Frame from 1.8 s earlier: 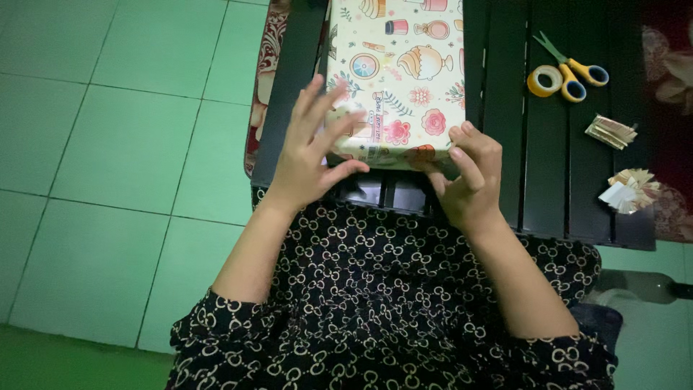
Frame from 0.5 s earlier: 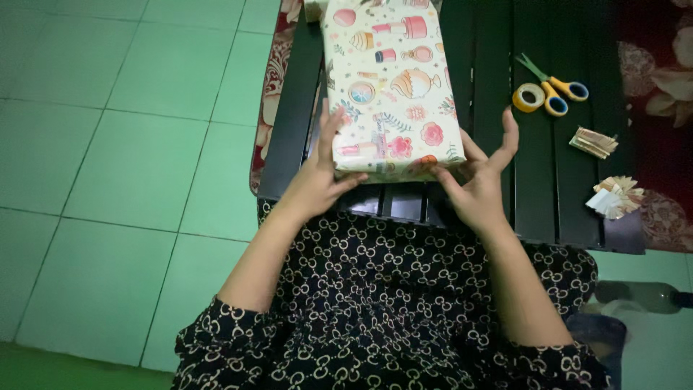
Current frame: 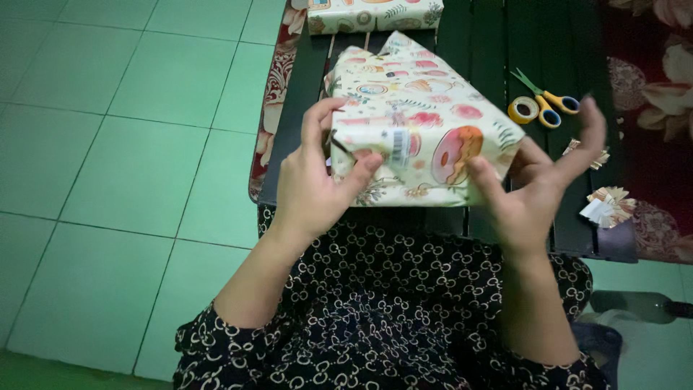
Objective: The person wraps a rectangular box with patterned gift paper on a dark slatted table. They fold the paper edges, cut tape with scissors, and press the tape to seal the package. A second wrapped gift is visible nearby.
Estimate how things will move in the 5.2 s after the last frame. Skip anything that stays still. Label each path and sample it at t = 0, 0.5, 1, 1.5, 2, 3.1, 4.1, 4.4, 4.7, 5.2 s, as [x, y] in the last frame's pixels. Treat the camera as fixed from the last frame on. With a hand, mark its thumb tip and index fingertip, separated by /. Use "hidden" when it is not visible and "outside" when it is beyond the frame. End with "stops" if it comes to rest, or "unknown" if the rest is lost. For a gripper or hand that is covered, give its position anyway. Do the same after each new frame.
box partly wrapped in patterned gift paper: [417, 125] [410, 139] [411, 130] [399, 128] [400, 128] [400, 124] [400, 124] [400, 123] [395, 120] [400, 124]
left hand: [378, 158]/[336, 100] [368, 205]/[316, 110] [365, 180]/[352, 141] [358, 180]/[356, 139] [345, 163]/[375, 147] [342, 160]/[381, 144] stops
right hand: [477, 158]/[583, 110] [472, 133]/[586, 75] [489, 140]/[596, 107] [388, 181]/[403, 160] [389, 181]/[406, 154] [433, 137]/[398, 115] [397, 159]/[390, 119] [388, 146]/[389, 118] [378, 115]/[393, 119] [423, 130]/[437, 103]

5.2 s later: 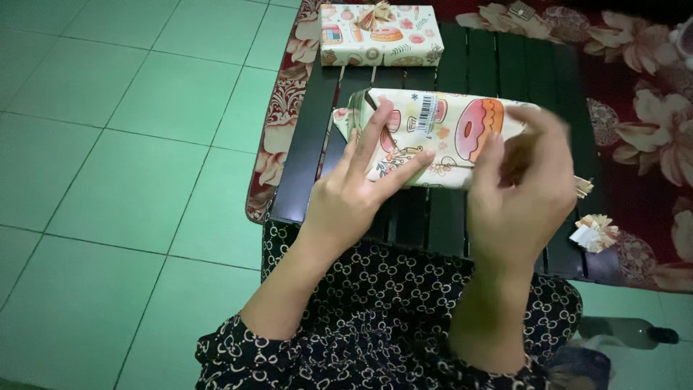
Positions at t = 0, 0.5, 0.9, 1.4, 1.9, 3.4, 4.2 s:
box partly wrapped in patterned gift paper: [442, 138] [440, 138] [442, 145] [434, 126] [433, 117] stops
yellow and blue scissors: [542, 139] [542, 139] [542, 139] [542, 139] [548, 145] [529, 191] [559, 207]
yellow tape roll: hidden hidden hidden [536, 155] [536, 155] [504, 209] [515, 203]
left hand: [382, 165]/[430, 151] [383, 167]/[428, 152] [385, 190]/[421, 175] [393, 239]/[422, 218] [391, 242]/[396, 229] [512, 232]/[523, 193] [510, 241]/[528, 209]
right hand: [478, 141]/[497, 118] [447, 158]/[447, 133] [495, 182]/[542, 145] [476, 216]/[512, 179] [566, 158]/[580, 146] [509, 204]/[536, 193] [527, 210]/[546, 196]

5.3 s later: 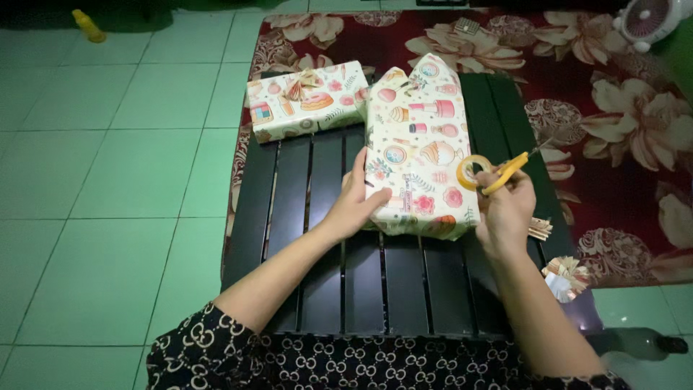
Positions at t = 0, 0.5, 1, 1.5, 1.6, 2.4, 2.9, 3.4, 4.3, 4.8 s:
box partly wrapped in patterned gift paper: [420, 149] [415, 165] stops
yellow and blue scissors: [511, 168] [499, 176] [442, 222] [444, 220] [447, 221] [442, 225] [440, 220] [442, 227] [449, 225] [453, 220]
yellow tape roll: [473, 171] [445, 174] [395, 225] [399, 228] [400, 228] [394, 228] [393, 220] [400, 223] stops
left hand: [389, 191]/[364, 147] [363, 197]/[349, 163] [391, 256]/[399, 209] [397, 253]/[389, 216] [398, 252]/[386, 216] [394, 249]/[395, 210] [395, 246]/[383, 204] [380, 234]/[387, 209] [395, 247]/[389, 206] [395, 251]/[388, 212]
right hand: [482, 173]/[501, 165] [453, 187]/[473, 174] [409, 233]/[426, 202] [411, 228]/[423, 206] [411, 227]/[426, 206] [411, 231]/[425, 206] [410, 231]/[421, 205] [405, 235]/[422, 207] [415, 229]/[432, 205] [418, 230]/[434, 204]

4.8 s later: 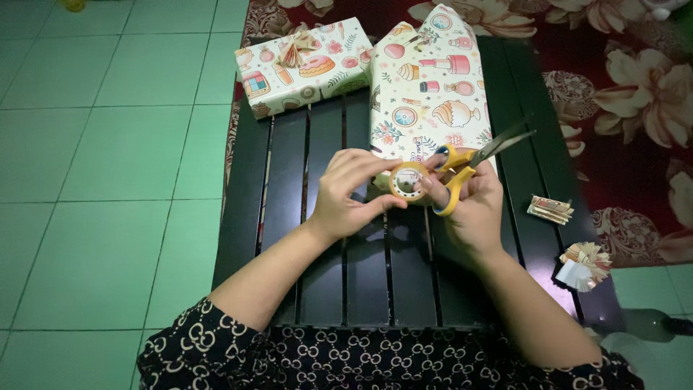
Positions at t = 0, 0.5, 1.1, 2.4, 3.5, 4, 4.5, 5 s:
yellow and blue scissors: [470, 165] [473, 158] [466, 172] [458, 176] [460, 177] [455, 177] [446, 182] [454, 173]
yellow tape roll: [408, 181] [414, 186] [407, 180] [407, 190] [407, 192] [408, 190] [397, 204] [405, 196]
left hand: [401, 205]/[395, 163] [398, 200]/[415, 193] [392, 192]/[403, 161] [400, 208]/[392, 170] [398, 203]/[391, 173] [389, 181]/[388, 171] [381, 192]/[380, 194] [386, 187]/[387, 181]
right hand: [426, 183]/[443, 156] [434, 178]/[444, 154] [423, 183]/[444, 157] [421, 189]/[437, 165] [421, 187]/[439, 163] [422, 187]/[440, 162] [411, 197]/[425, 171] [415, 189]/[432, 162]

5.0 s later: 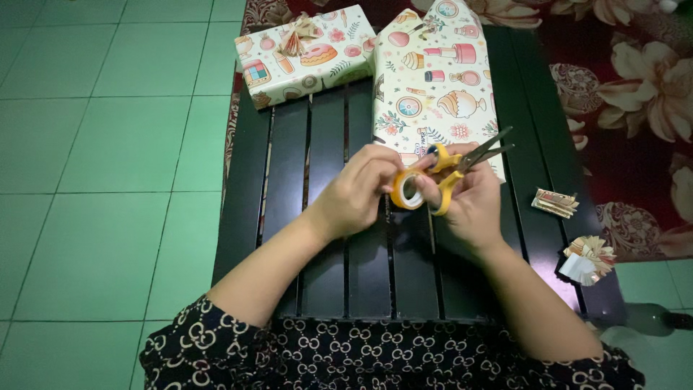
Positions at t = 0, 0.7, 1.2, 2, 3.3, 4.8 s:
yellow and blue scissors: [459, 167] [454, 167] [439, 171] [444, 177] [443, 170] [430, 192]
yellow tape roll: [408, 190] [350, 181] [360, 185] [398, 193] [401, 183] [378, 166]
left hand: [389, 181]/[391, 174] [376, 208]/[363, 168] [364, 189]/[378, 157] [390, 179]/[382, 172] [393, 201]/[388, 161] [382, 193]/[390, 174]
right hand: [419, 183]/[436, 156] [427, 188]/[447, 156] [414, 197]/[437, 158] [413, 190]/[429, 163] [416, 186]/[440, 154] [460, 214]/[466, 177]

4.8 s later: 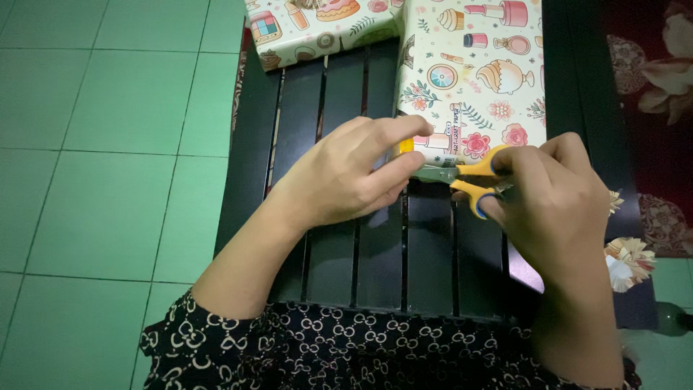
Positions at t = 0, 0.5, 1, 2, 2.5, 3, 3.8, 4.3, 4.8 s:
box partly wrapped in patterned gift paper: [472, 67] [472, 67] [472, 67] [472, 67] [472, 67] [478, 116] stops
yellow and blue scissors: [459, 178] [599, 108] [561, 132] [578, 144] stops
yellow tape roll: [405, 145] [350, 108] [345, 132] [343, 148] [343, 148] [343, 148] [343, 148] hidden hidden
left hand: [404, 176]/[416, 155] [359, 130]/[349, 71] [340, 152]/[357, 72] [392, 191]/[450, 159] [408, 201]/[453, 165] [408, 164]/[455, 103] [419, 162]/[449, 112] [402, 159]/[427, 99] [403, 148]/[434, 113]
right hand: [487, 202]/[501, 163] [564, 151]/[636, 121] [545, 159]/[581, 133] [467, 167]/[472, 149] [471, 168]/[487, 159] [468, 164]/[503, 140] [449, 158]/[499, 128] [459, 149]/[502, 116] [456, 147]/[498, 118]

